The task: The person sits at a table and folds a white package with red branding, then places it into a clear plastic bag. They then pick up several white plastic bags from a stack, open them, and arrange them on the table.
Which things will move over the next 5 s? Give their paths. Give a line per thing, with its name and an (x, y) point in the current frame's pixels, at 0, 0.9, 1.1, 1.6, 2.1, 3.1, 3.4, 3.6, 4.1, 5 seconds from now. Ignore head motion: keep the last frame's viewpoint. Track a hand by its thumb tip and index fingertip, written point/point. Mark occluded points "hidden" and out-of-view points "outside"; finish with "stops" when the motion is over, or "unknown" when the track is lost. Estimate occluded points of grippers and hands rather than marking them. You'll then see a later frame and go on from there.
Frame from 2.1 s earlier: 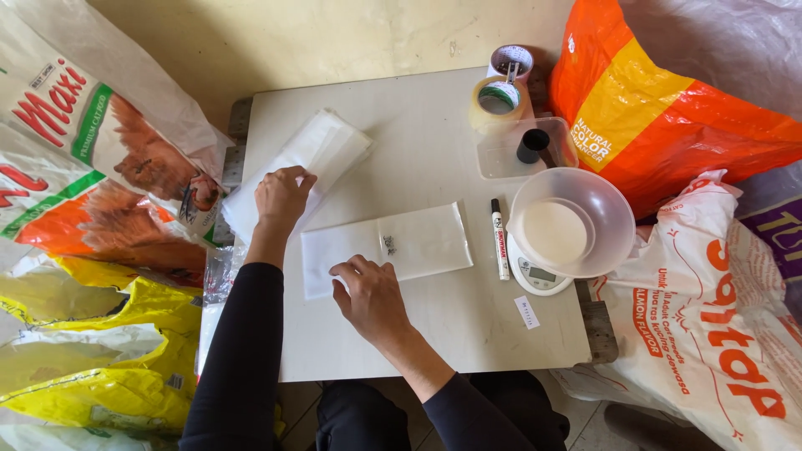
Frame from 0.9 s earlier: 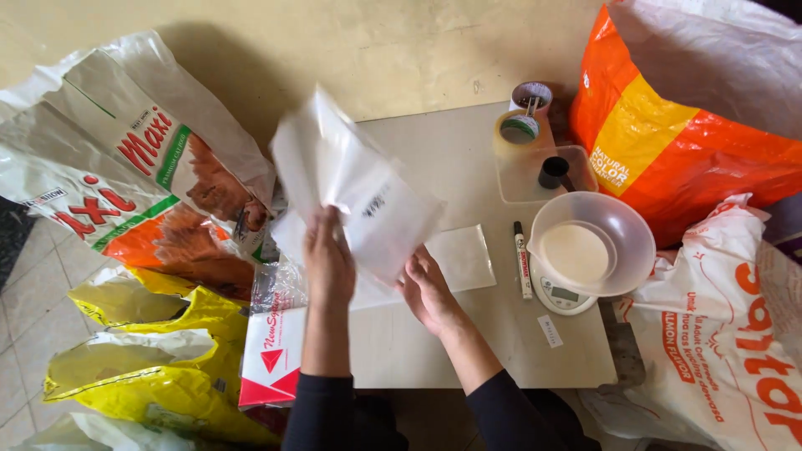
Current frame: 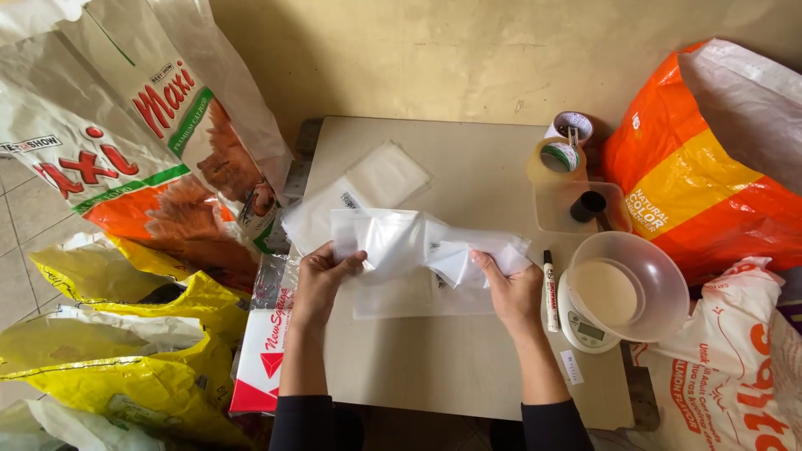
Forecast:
translucent plastic bag with black writing: (426, 247) (438, 198) stops
left hand: (366, 256)/(360, 252) (408, 229)/(413, 215) (410, 218)/(409, 215) (409, 219)/(403, 218) (410, 215)/(401, 213) (412, 223)/(399, 220) (415, 225)/(407, 215) (421, 224)/(410, 215) (415, 229)/(388, 222) (404, 221)/(387, 224)
right hand: (473, 255)/(483, 259) (468, 234)/(472, 225) (474, 232)/(477, 228) (477, 231)/(485, 231) (477, 234)/(485, 231) (475, 236)/(489, 231) (473, 239)/(486, 236) (470, 237)/(478, 232) (477, 236)/(490, 239) (489, 231)/(493, 232)

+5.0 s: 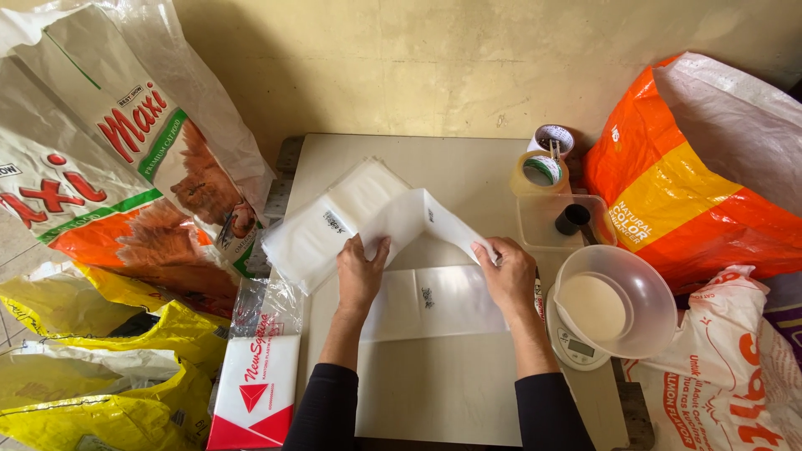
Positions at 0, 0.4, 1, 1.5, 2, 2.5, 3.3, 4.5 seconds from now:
translucent plastic bag with black writing: (425, 212) (420, 255) (417, 292) (425, 290) (420, 301) (423, 302) stops
left hand: (387, 239)/(370, 242) (360, 264)/(357, 267) (356, 296)/(351, 302) (354, 297)/(347, 298) (348, 315)/(339, 311) (350, 323)/(341, 306) (347, 298)/(328, 281) (363, 225)/(355, 223)
right hand: (475, 247)/(479, 247) (487, 271)/(492, 283) (490, 302)/(489, 304) (495, 291)/(497, 292) (493, 302)/(504, 299) (499, 308)/(505, 304) (490, 300)/(511, 275) (482, 277)/(487, 254)

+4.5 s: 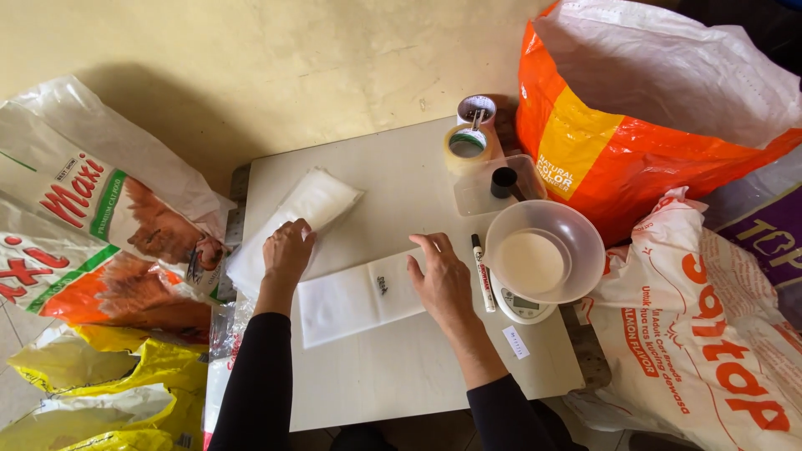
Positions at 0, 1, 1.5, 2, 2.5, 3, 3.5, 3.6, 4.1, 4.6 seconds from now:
translucent plastic bag with black writing: (297, 227) (277, 210) (327, 237) (330, 268) (334, 213) (337, 215) (339, 214) stops
left hand: (314, 235)/(307, 235) (275, 199)/(278, 206) (300, 263)/(300, 243) (273, 283)/(267, 273) (314, 251)/(311, 247) (316, 248)/(314, 244) (320, 247)/(322, 240) (324, 250)/(323, 243) (323, 250)/(328, 243) (320, 260)/(324, 241)
right hand: (410, 260)/(412, 238) (399, 261)/(401, 244) (359, 271)/(363, 263) (382, 272)/(396, 280) (384, 246)/(386, 240) (387, 235)/(390, 227) (398, 237)/(404, 234) (395, 238)/(402, 233) (397, 238)/(408, 231) (394, 239)/(400, 239)

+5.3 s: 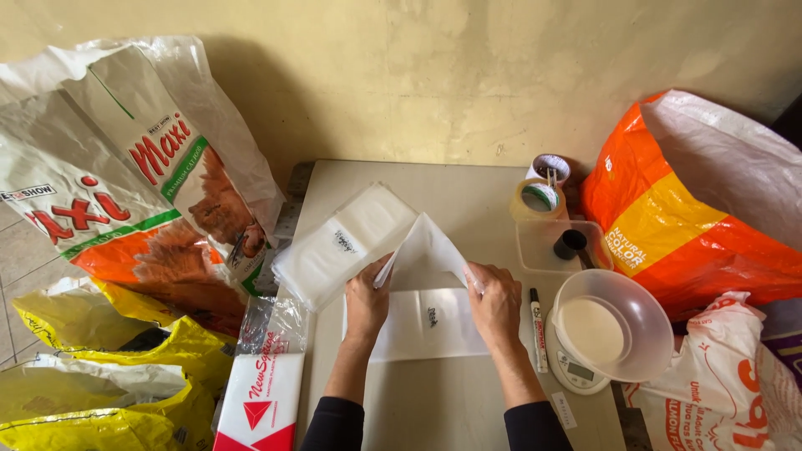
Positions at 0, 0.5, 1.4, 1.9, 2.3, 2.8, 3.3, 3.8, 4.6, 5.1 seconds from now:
translucent plastic bag with black writing: (424, 238) (425, 242) (424, 239) (424, 240) (423, 249) (424, 254) (414, 277) (421, 298) (418, 306) (426, 307)
left hand: (385, 275)/(394, 255) (387, 281)/(392, 264) (388, 264)/(384, 257) (384, 262)/(386, 257) (384, 266)/(390, 261) (375, 279)/(389, 259) (367, 279)/(398, 265) (349, 299)/(367, 287) (351, 298)/(355, 297) (358, 302)/(363, 297)
right hand: (465, 276)/(464, 273) (457, 278)/(470, 275) (461, 274)/(466, 269) (467, 269)/(472, 257) (444, 252)/(434, 204) (453, 253)/(454, 217) (434, 282)/(426, 259) (486, 308)/(496, 303) (491, 294)/(493, 290) (500, 288)/(498, 287)

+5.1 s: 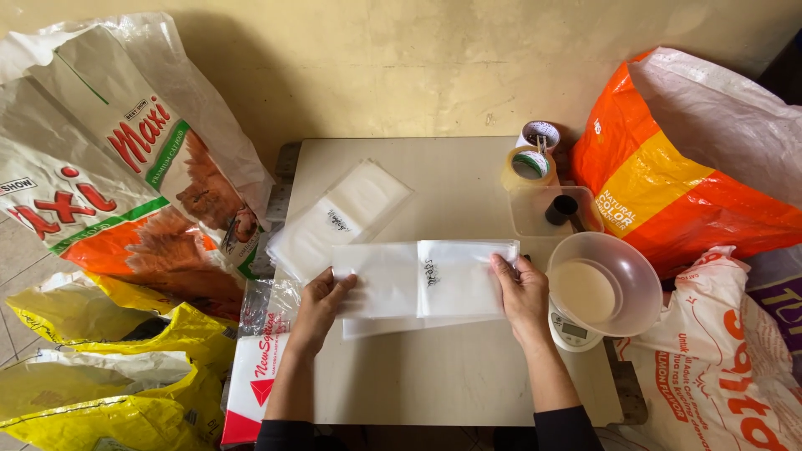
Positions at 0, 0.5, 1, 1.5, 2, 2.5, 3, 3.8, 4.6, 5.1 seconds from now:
translucent plastic bag with black writing: (422, 278) (411, 224) (418, 213) (415, 275) (421, 282) (419, 294) stops
left hand: (355, 278)/(360, 273) (384, 243)/(377, 250) (399, 228)/(377, 240) (358, 286)/(359, 284) (354, 292)/(345, 274) (354, 307)/(345, 292) (355, 304)/(337, 282) (357, 300)/(342, 267) (395, 338)/(383, 294) (394, 337)/(383, 294)
right hand: (494, 256)/(492, 255) (475, 249)/(471, 236) (468, 233)/(471, 228) (487, 272)/(485, 282) (487, 278)/(492, 279) (486, 288)/(494, 277) (484, 293)/(501, 253) (482, 281)/(497, 261) (485, 269)/(496, 249) (485, 271)/(493, 260)

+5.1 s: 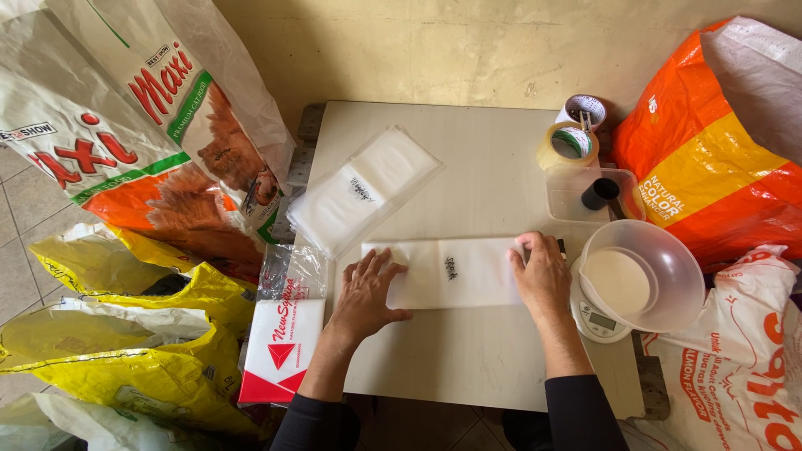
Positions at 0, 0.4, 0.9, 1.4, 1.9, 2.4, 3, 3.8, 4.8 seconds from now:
left hand: (414, 315)/(405, 270) (415, 316)/(404, 271) (415, 317)/(405, 271) (414, 318)/(405, 269) (415, 313)/(406, 273) (398, 259)/(387, 237) (403, 208)/(390, 196) (413, 207)/(390, 183) (396, 200)/(373, 174)
right hand: (513, 254)/(522, 244) (521, 247)/(522, 241) (517, 251)/(519, 244) (519, 251)/(529, 231) (513, 257)/(526, 231) (504, 249)/(515, 223) (464, 261)/(461, 244) stops

